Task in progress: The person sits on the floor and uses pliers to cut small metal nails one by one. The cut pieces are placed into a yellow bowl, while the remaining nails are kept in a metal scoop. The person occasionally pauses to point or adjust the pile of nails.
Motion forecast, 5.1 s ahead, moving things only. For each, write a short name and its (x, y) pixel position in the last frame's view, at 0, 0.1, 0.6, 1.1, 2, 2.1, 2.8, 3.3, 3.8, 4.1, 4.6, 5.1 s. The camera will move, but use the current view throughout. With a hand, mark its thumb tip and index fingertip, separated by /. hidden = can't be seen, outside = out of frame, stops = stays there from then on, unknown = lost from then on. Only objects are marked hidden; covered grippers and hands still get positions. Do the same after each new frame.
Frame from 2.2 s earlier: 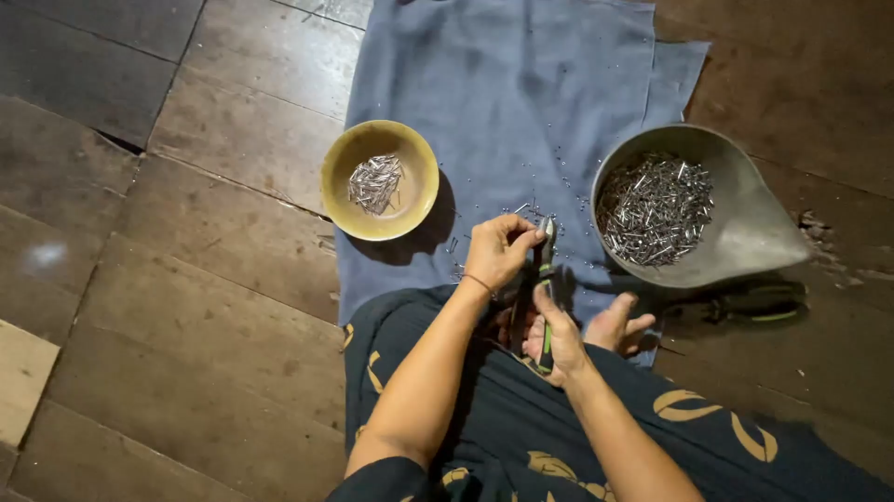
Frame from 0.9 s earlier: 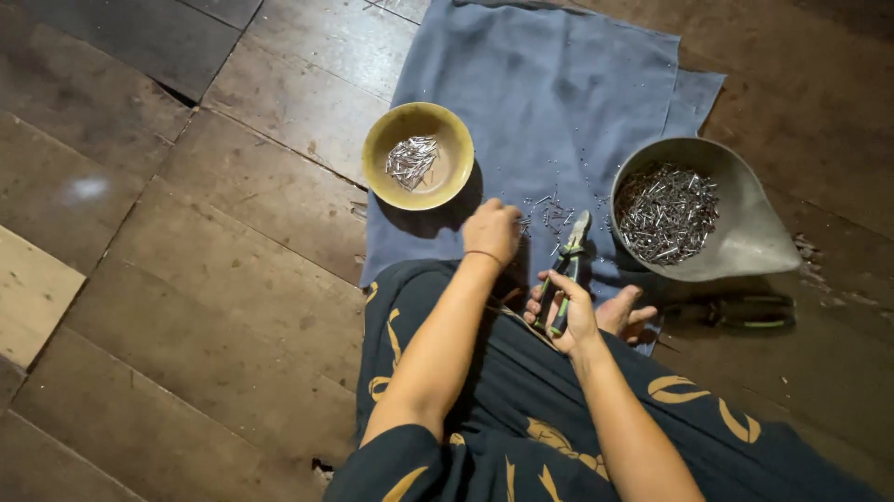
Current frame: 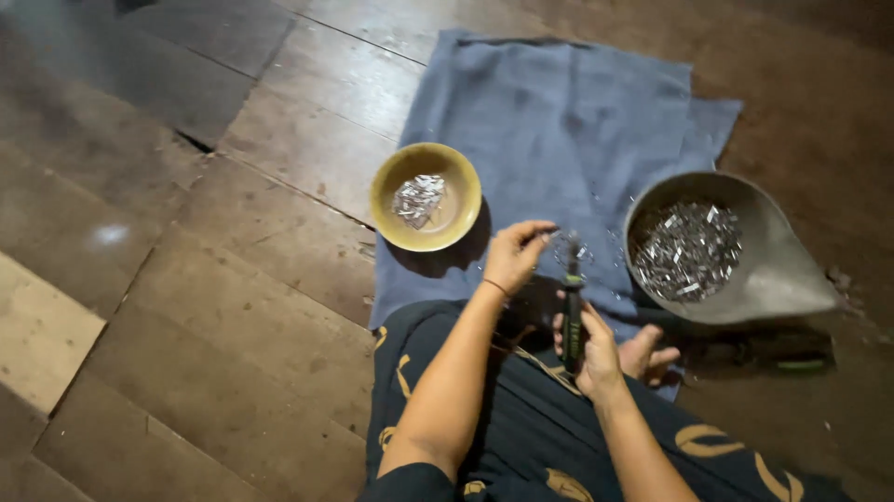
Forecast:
small metal nail: (553, 233) (553, 236) (560, 247) (568, 245) (579, 256) (582, 255) (577, 251) (577, 254) (578, 255) (580, 259) (575, 259) hidden
left hand: (548, 238)/(554, 227) (543, 234)/(550, 225) (553, 249)/(557, 244) (566, 251)/(563, 240) (578, 258)/(577, 261) (584, 255)/(579, 257) (576, 253)/(574, 253) (577, 255)/(572, 257) (580, 256)/(571, 261) (579, 261)/(573, 264) (573, 257)/(572, 263) (516, 271)/(517, 264)
right hand: (575, 309)/(561, 298) (570, 309)/(565, 297) (592, 300)/(561, 312) (592, 302)/(550, 305) (549, 324)/(543, 327) (549, 322)/(538, 331) (581, 313)/(573, 317) (579, 302)/(543, 294) (595, 300)/(539, 292) (575, 303)/(541, 308) (551, 317)/(541, 334) (562, 314)/(556, 316)

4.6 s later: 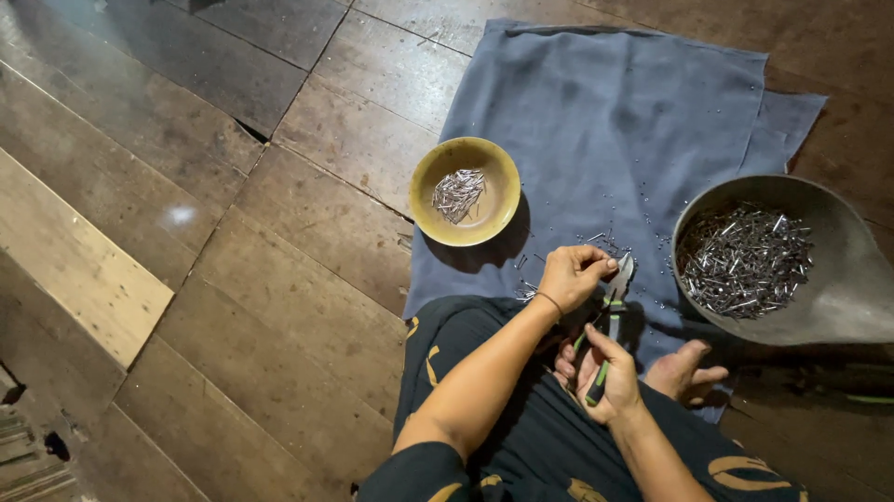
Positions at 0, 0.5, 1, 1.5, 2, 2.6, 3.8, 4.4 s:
small metal nail: hidden hidden hidden (570, 251) (593, 236) (594, 236) (593, 239) (594, 248)
left hand: (613, 263)/(612, 269) (553, 274)/(554, 266) (541, 286)/(547, 279) (569, 260)/(573, 245) (585, 245)/(586, 226) (572, 231)/(572, 210) (580, 248)/(583, 242) (590, 254)/(591, 248)
right hand: (586, 324)/(574, 340) (599, 321)/(591, 323) (602, 317)/(590, 319) (601, 313)/(587, 316) (610, 317)/(592, 302) (616, 316)/(596, 302) (613, 311)/(605, 301) (630, 307)/(597, 306)

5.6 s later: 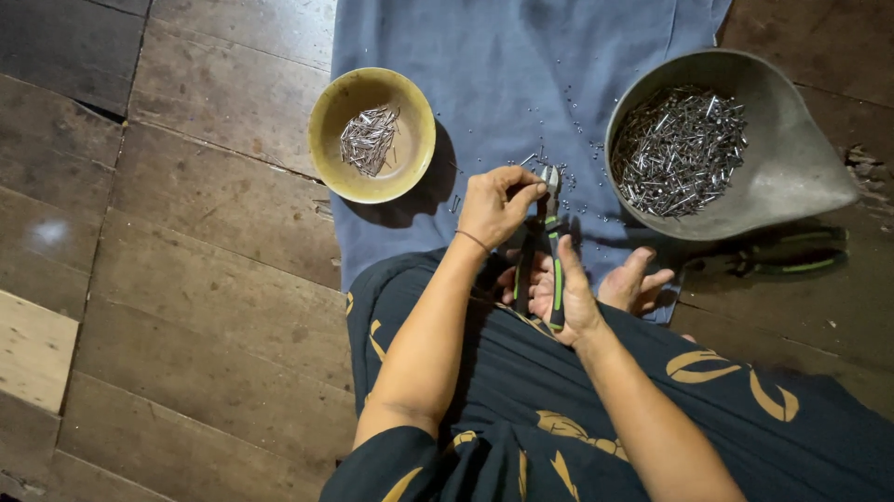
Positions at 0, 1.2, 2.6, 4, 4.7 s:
left hand: (543, 186)/(543, 183) (530, 182)/(532, 182) (515, 191)/(518, 160) (506, 174)/(509, 159) (502, 200)/(496, 191)
right hand: (569, 238)/(509, 253) (534, 262)/(522, 267) (541, 247)/(529, 253) (550, 239)/(536, 249) (555, 235)/(533, 248)

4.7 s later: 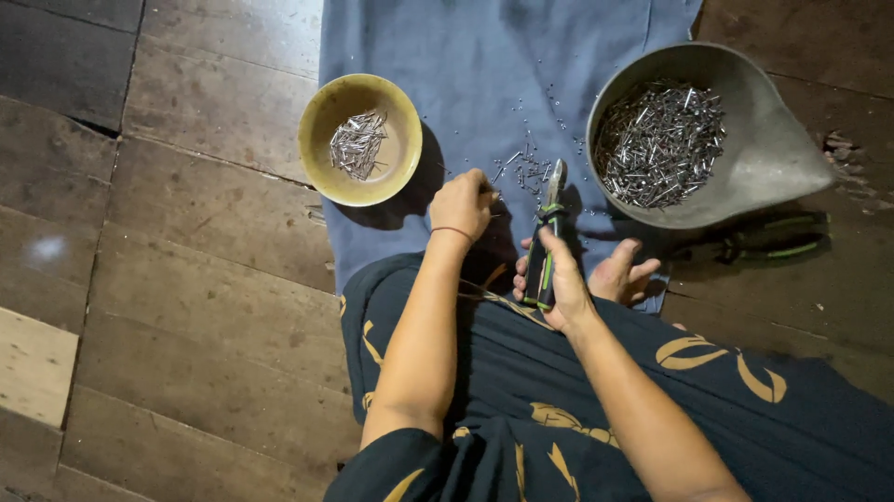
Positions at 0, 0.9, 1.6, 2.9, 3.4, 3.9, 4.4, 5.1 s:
black and green pliers: (548, 226) (527, 233) (536, 225) (535, 232) (538, 237) (542, 226) (544, 225) (539, 234)
small metal nail: hidden (508, 167) (526, 172) (533, 177) stops
left hand: (491, 198)/(485, 190) (512, 171)/(500, 162) (524, 175)/(520, 165) (531, 179)/(527, 178) (532, 185)/(531, 187) (533, 177)/(530, 180) (528, 175)/(528, 174) (530, 183)/(528, 181)
right hand: (543, 229)/(523, 243) (535, 247)/(517, 239) (544, 233)/(517, 256) (543, 232)/(502, 245) (520, 251)/(504, 260) (545, 237)/(515, 253) (549, 234)/(514, 246) (541, 246)/(515, 257)

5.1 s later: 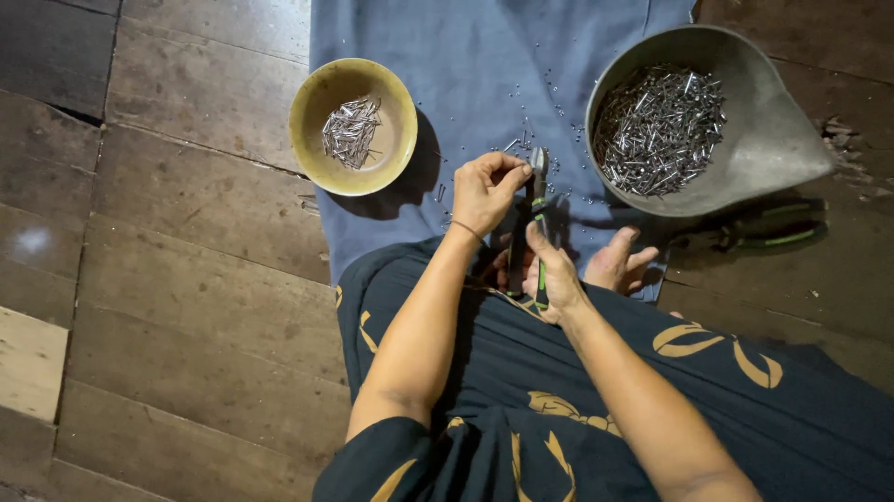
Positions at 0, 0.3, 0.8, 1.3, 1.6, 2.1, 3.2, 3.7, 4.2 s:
black and green pliers: (536, 220) (536, 224) (521, 236) (532, 223) (530, 226) (527, 252) (504, 282) (512, 280) (604, 228)
small metal nail: (532, 169) (530, 173) (503, 178) hidden hidden hidden hidden hidden hidden
left hand: (528, 168)/(526, 166) (525, 174)/(524, 172) (502, 179)/(497, 177) (307, 224)/(296, 215) (312, 361)/(295, 341) (340, 403)/(317, 375) (350, 394)/(326, 365) (321, 378)/(293, 359) (472, 197)/(469, 190)
right hand: (538, 232)/(512, 245) (519, 235)/(504, 250) (505, 251)/(502, 263) (516, 235)/(506, 246) (513, 238)/(505, 247) (514, 256)/(501, 266) (497, 319)/(534, 320) (501, 309)/(529, 312) (589, 270)/(594, 256)

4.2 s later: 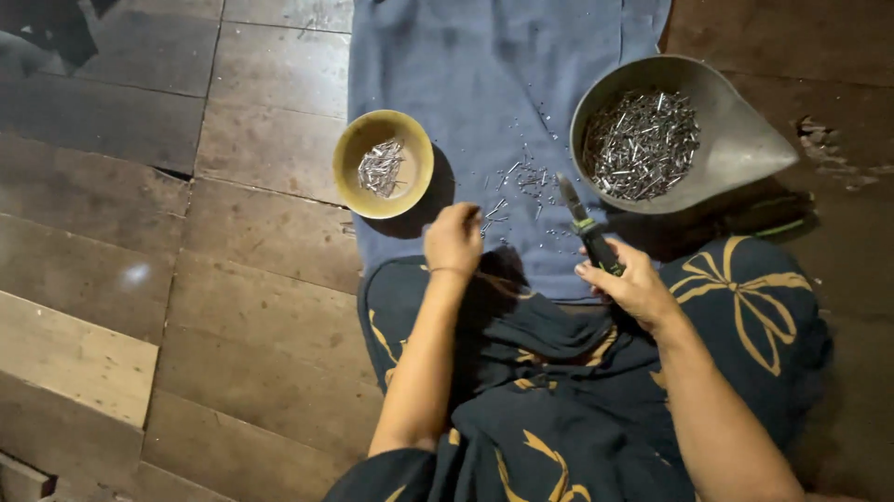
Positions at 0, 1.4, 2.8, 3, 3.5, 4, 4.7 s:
black and green pliers: (588, 231) (599, 221) (547, 252) (549, 250) (549, 265) (551, 260) (555, 260)
left hand: (480, 217)/(477, 211) (430, 173)/(411, 156) (476, 237)/(479, 235) (482, 236)/(488, 231) (234, 366)/(187, 394) outside (157, 108)/(51, 73)
right hand: (578, 268)/(583, 256) (581, 248)/(589, 239) (549, 282)/(574, 268) (551, 281)/(576, 266) (549, 292)/(579, 277) (550, 290)/(580, 275) (554, 290)/(586, 279)

